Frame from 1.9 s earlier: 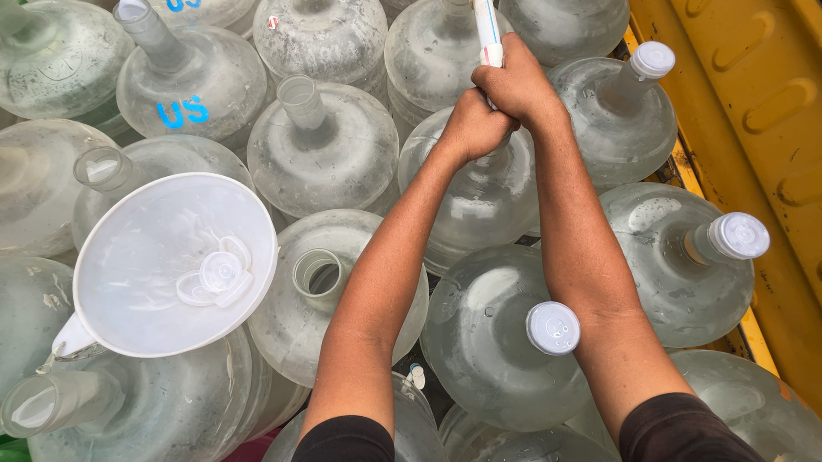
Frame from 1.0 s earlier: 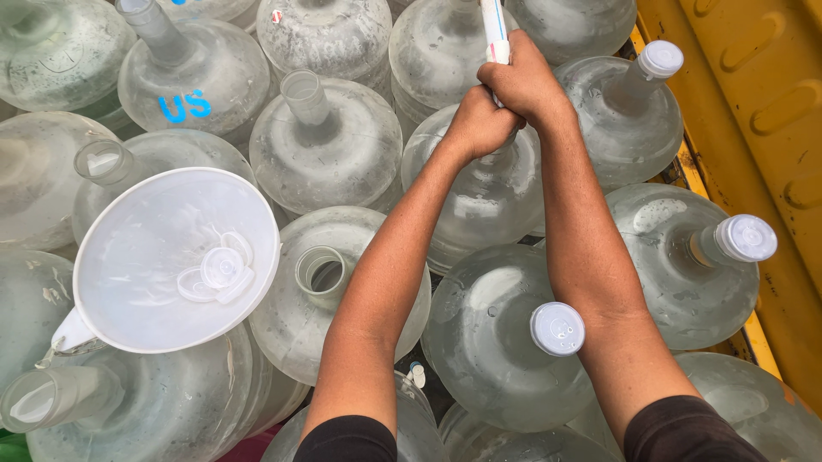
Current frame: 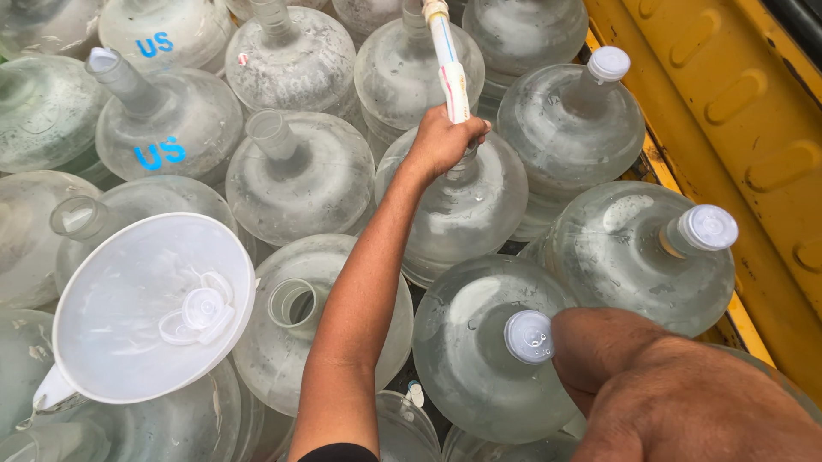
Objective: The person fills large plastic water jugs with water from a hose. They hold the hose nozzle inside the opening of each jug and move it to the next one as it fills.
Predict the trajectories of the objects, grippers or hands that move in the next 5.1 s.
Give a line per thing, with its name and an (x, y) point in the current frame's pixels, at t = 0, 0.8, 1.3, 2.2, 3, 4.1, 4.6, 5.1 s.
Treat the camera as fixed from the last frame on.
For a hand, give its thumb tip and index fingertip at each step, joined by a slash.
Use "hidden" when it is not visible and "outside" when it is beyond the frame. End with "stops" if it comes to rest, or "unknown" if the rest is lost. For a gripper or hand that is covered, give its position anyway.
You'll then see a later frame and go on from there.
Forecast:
left hand: (483, 125)/(478, 132) (483, 125)/(484, 124) (485, 126)/(486, 117) (482, 130)/(487, 129) stops

